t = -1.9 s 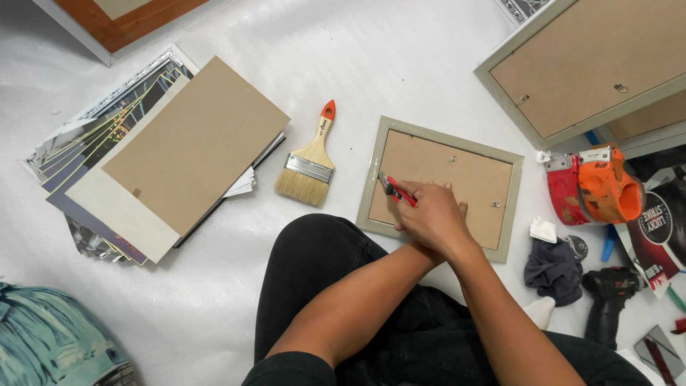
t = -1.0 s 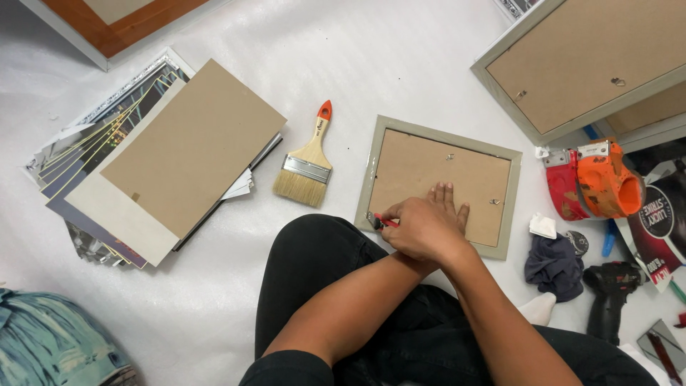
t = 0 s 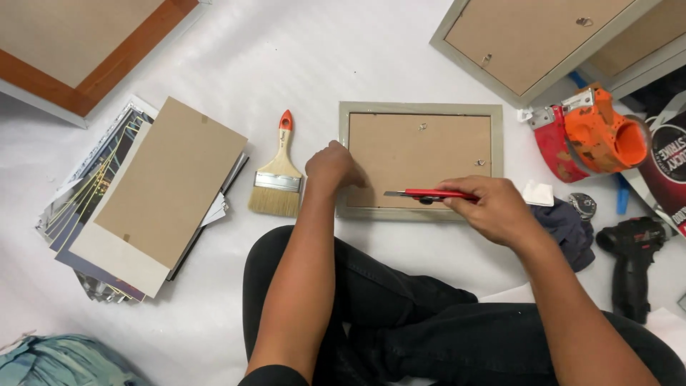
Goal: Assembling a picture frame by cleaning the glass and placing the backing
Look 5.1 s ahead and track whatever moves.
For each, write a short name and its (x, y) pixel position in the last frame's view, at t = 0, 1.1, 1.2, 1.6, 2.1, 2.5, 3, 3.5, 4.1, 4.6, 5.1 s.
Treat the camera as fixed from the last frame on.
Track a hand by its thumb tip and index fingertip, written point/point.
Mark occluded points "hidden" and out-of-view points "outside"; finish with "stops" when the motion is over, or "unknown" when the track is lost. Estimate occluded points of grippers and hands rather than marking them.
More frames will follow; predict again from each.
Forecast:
red utility knife: (434, 194) (433, 200) (445, 199) (522, 199) (575, 211) (666, 135) (603, 166) (553, 164) (537, 172) stops
small grey picture frame with glass: (420, 161) (423, 165) (423, 165) (422, 166) (420, 167) (422, 168) (422, 168) (424, 166) (425, 170) (421, 184) (425, 189)
left hand: (363, 185)/(339, 162) (362, 192)/(338, 162) (362, 191)/(338, 162) (363, 194)/(337, 164) (365, 193)/(331, 164) (363, 173)/(339, 173) (353, 161)/(329, 156) (356, 166)/(331, 154) (352, 170)/(332, 155) (342, 183)/(333, 174) (337, 189)/(332, 176)
right hand: (450, 204)/(440, 189) (431, 214)/(418, 203) (442, 214)/(427, 203) (507, 216)/(489, 206) (567, 226)/(534, 217) (573, 158)/(575, 136) (571, 137)/(543, 144) (519, 188)/(520, 175) (498, 185)/(504, 176) (503, 195)/(504, 197) (490, 196)/(495, 194)

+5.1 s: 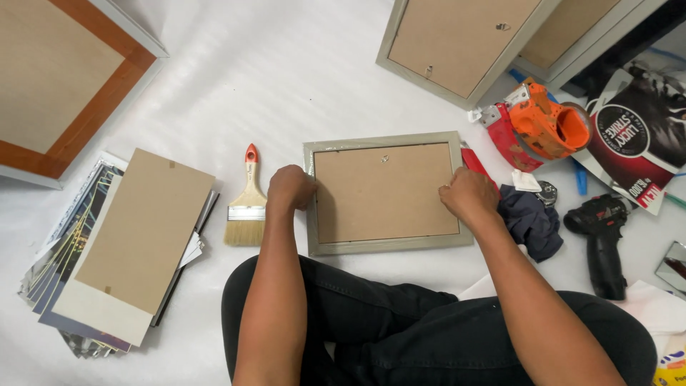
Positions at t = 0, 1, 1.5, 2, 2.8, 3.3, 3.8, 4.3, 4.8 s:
brown backing board with metal hangers: (386, 193) (386, 193) (386, 193) (381, 193) (385, 193) (389, 192) (391, 191) (406, 136) (324, 104)
left hand: (308, 206)/(302, 194) (305, 195)/(304, 192) (306, 195)/(305, 194) (318, 205)/(310, 191) (316, 205)/(311, 193) (315, 204)/(310, 192) (318, 205)/(306, 189) (302, 119)/(328, 143) (262, 140)/(260, 131)
right hand: (450, 191)/(456, 188) (450, 191)/(447, 190) (453, 194)/(447, 192) (451, 191)/(451, 188) (454, 187)/(454, 192) (450, 173)/(462, 173) (455, 168)/(453, 171) (494, 139)/(487, 140) (503, 122)/(477, 137)

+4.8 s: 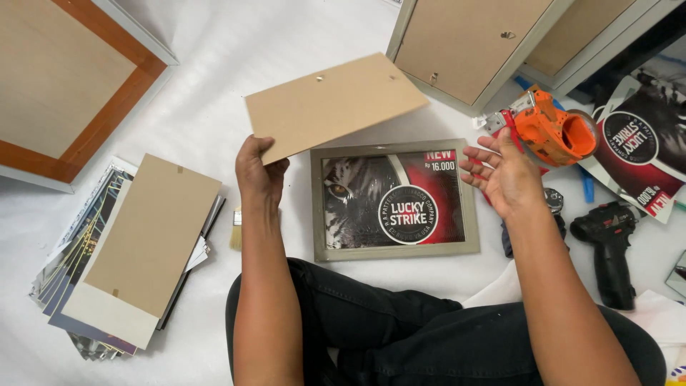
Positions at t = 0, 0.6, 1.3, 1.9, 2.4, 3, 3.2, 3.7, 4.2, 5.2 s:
brown backing board with metal hangers: (330, 107) (263, 92) (269, 99) stops
clear plastic film: hidden hidden (387, 196) (387, 196) (382, 185) (379, 188) (381, 188) (380, 184) (380, 176) (372, 128)
left hand: (268, 143)/(266, 134) (256, 143)/(254, 137) (362, 198)/(351, 161) (337, 187)/(309, 193) (355, 207)/(328, 177) (352, 211)/(351, 204) (356, 205)/(352, 203) (360, 170)/(353, 177) (347, 146)/(345, 147) (314, 151)/(297, 123)
right hand: (511, 127)/(484, 142) (467, 146)/(458, 158) (434, 193)/(445, 171) (438, 193)/(463, 174) (446, 187)/(471, 161) (434, 197)/(434, 199) (420, 210)/(428, 205) (416, 197)/(424, 200) (416, 193)/(429, 208) (381, 158)/(378, 133)

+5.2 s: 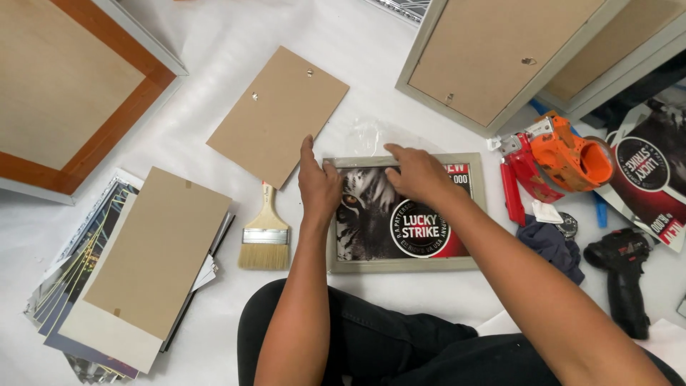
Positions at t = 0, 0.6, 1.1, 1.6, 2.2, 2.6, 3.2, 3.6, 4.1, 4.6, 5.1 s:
clear plastic film: (381, 142) (380, 121) stops
left hand: (325, 166)/(308, 137) (351, 187)/(325, 168) (355, 197)/(323, 170) (355, 195)/(323, 168) (354, 196)/(323, 167) (363, 202)/(323, 165) (355, 209)/(318, 163) (353, 210)/(318, 164) stops
right hand: (391, 174)/(388, 149) (498, 182)/(489, 179) (431, 237)/(458, 203) (416, 255)/(448, 217) (418, 252)/(450, 215) (420, 252)/(448, 215) (432, 235)/(456, 205) (438, 224)/(463, 204) (439, 228)/(462, 209) stops

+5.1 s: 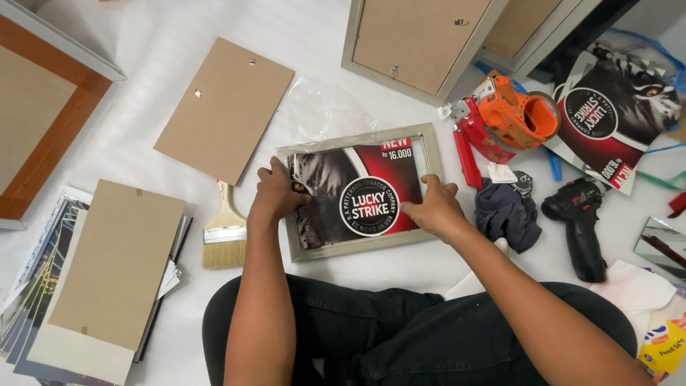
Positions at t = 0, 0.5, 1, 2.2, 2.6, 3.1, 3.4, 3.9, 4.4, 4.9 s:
Lucky Strike tiger poster: (356, 193) (355, 193) (349, 181) (421, 116) (674, 87) (609, 109) stops
left hand: (310, 201)/(273, 162) (310, 232)/(299, 184) (314, 238)/(307, 213) (331, 176)/(332, 174) (330, 183)/(328, 180) (325, 183)/(312, 166) (347, 193)/(337, 180) (353, 220)/(348, 211) (371, 227)/(349, 231) (236, 211)/(211, 203)
right hand: (403, 207)/(425, 183) (403, 205)/(422, 184) (415, 192)/(427, 186) (576, 140)/(573, 142) outside outside (553, 143)/(546, 134) (520, 169)/(524, 164) (502, 174)/(513, 171) (520, 162)/(521, 159)

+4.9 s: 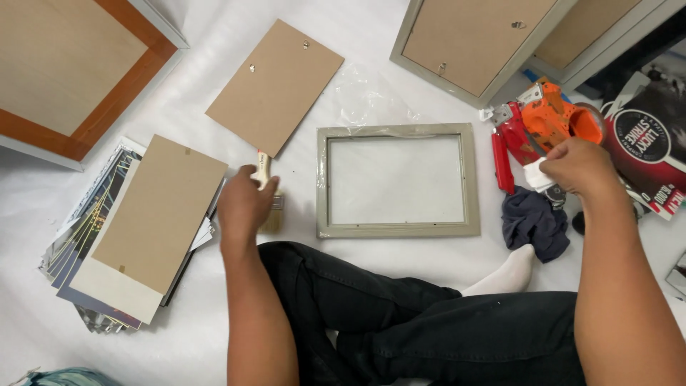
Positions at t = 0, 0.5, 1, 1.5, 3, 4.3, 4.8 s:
folded white tissue: (539, 175) (438, 188) (416, 192) (403, 194) (347, 192) (341, 209) (443, 196)
left hand: (274, 180)/(252, 171) (410, 190)/(395, 175) (412, 196)/(407, 190) (403, 181)/(400, 195) (329, 180)/(318, 167) (333, 184)/(320, 167) (335, 185)/(321, 167)
right hand: (551, 171)/(552, 169) (443, 188)/(439, 170) (421, 192)/(421, 180) (417, 199)/(411, 191) (352, 197)/(348, 198) (348, 217)/(342, 215) (446, 204)/(446, 209)

